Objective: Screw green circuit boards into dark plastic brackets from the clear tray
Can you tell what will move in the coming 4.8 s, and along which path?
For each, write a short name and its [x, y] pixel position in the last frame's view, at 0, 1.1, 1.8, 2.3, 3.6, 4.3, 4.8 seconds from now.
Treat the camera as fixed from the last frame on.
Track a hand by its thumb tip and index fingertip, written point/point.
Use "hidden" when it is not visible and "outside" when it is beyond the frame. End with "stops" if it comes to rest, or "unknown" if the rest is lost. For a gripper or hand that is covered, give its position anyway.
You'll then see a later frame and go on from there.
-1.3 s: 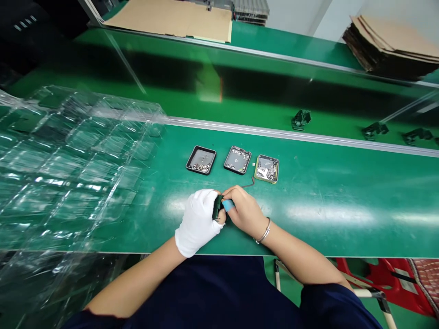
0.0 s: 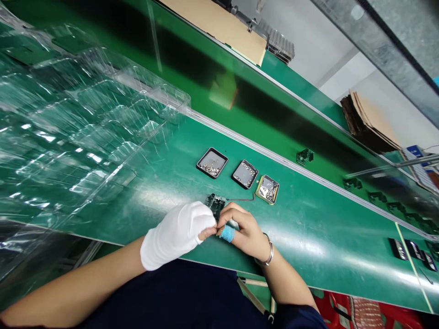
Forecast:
dark green circuit board bracket assembly: [215, 207] [213, 214] [219, 208] [204, 210] stops
black L-shaped hex key: [241, 199] [241, 199] [241, 199] [235, 204] [231, 208] stops
left hand: [216, 224]/[205, 235] [217, 222]/[219, 202] [221, 210]/[222, 190] [199, 220]/[202, 197] stops
right hand: [216, 231]/[218, 230] [226, 211]/[218, 205] [231, 207]/[225, 200] [243, 207]/[233, 205] [226, 216]/[218, 214] stops

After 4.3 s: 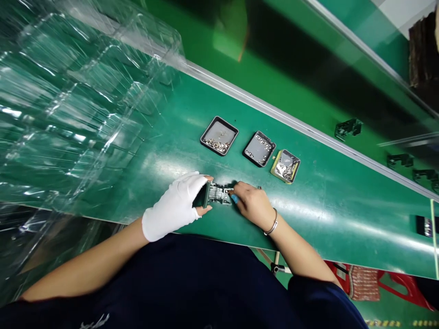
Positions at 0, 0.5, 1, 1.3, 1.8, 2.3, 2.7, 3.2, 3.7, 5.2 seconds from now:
dark green circuit board bracket assembly: [213, 195] [213, 194] [215, 193] [231, 191] [229, 201] [238, 204] [230, 200] [225, 196] [228, 196] [342, 123]
black L-shaped hex key: [244, 189] [245, 191] [257, 192] [266, 193] stops
left hand: [209, 204]/[213, 181] [209, 202]/[211, 181] [213, 203]/[210, 179] [216, 207]/[215, 168] [222, 207]/[229, 182] [251, 205]/[245, 197] [230, 189]/[231, 178] [226, 191]/[233, 183] [225, 186]/[228, 177] [74, 134]/[100, 133]
right hand: [239, 199]/[230, 197] [237, 197]/[228, 196] [236, 192]/[233, 187] [224, 206]/[222, 202] [292, 164]/[284, 160] [269, 196]/[263, 191] [247, 190]/[244, 191] [233, 190]/[231, 192] [233, 190]/[233, 186] unknown

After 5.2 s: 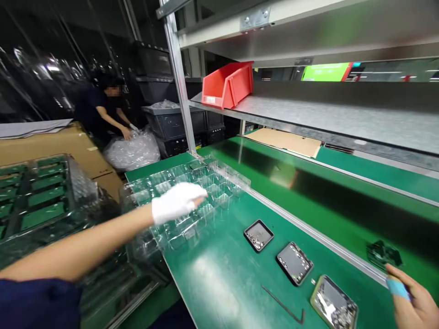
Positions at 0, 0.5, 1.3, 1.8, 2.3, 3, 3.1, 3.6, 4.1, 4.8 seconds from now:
dark green circuit board bracket assembly: [197, 165] [208, 190] [240, 263] [249, 306] [250, 307] [250, 307] [250, 307] [250, 307] [245, 307] [245, 310]

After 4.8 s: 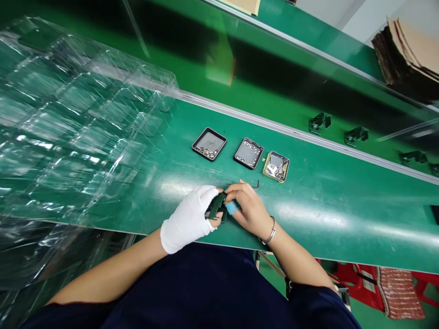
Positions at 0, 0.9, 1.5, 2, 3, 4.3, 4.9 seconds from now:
dark green circuit board bracket assembly: [217, 207] [219, 204] [227, 203] [222, 198] [219, 193] [222, 206] [222, 201]
left hand: [219, 211]/[222, 195] [219, 202]/[227, 190] [230, 205]/[231, 189] [216, 194]/[214, 175] [218, 205]/[214, 216] [220, 195]/[219, 200] [218, 211]/[218, 187]
right hand: [231, 204]/[226, 204] [231, 200]/[229, 201] [236, 198]/[231, 195] [252, 158]/[240, 157] [223, 212]/[227, 213] [231, 202]/[222, 199] [241, 192]/[233, 187]

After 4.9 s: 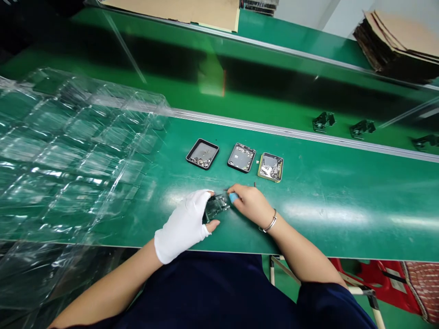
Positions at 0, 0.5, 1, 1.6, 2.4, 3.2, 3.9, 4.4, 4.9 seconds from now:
dark green circuit board bracket assembly: [217, 207] [206, 204] [205, 202] [206, 202] [211, 203] [230, 207] [226, 205] stops
black L-shaped hex key: [243, 188] [233, 191] [229, 189] [232, 192] [250, 184] stops
left hand: [216, 216]/[214, 193] [205, 213]/[201, 193] [205, 213]/[203, 193] [205, 213]/[202, 192] [213, 211]/[211, 189] [220, 195]/[220, 184] [223, 197]/[228, 186] [224, 197]/[231, 192] [223, 195]/[224, 187]
right hand: [238, 195]/[229, 192] [236, 199]/[224, 199] [228, 200]/[221, 200] [231, 206]/[221, 205] [230, 202]/[226, 199] [267, 170]/[261, 169] [236, 194]/[233, 196] [232, 198]/[230, 199] [231, 198]/[229, 193]

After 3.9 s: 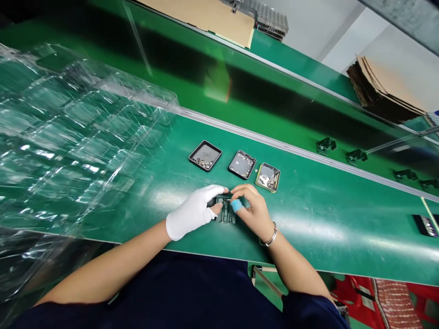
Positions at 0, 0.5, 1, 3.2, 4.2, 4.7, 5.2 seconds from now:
dark green circuit board bracket assembly: [224, 209] [222, 210] [222, 210] [295, 133] stops
dark green circuit board bracket assembly: [52, 62] [52, 62] [52, 62] [71, 61] hidden hidden [173, 175]
clear plastic compartment tray: [75, 142] [75, 142] [75, 142] [75, 142] [86, 111] [272, 77] [292, 93]
left hand: [223, 201]/[228, 191] [223, 201]/[229, 197] [222, 199]/[223, 191] [82, 72]/[80, 62] unknown
right hand: [235, 199]/[233, 201] [230, 203]/[229, 204] [229, 203]/[228, 198] [214, 166]/[204, 162] [131, 144]/[127, 148] [271, 96]/[272, 94] [254, 127]/[255, 114]

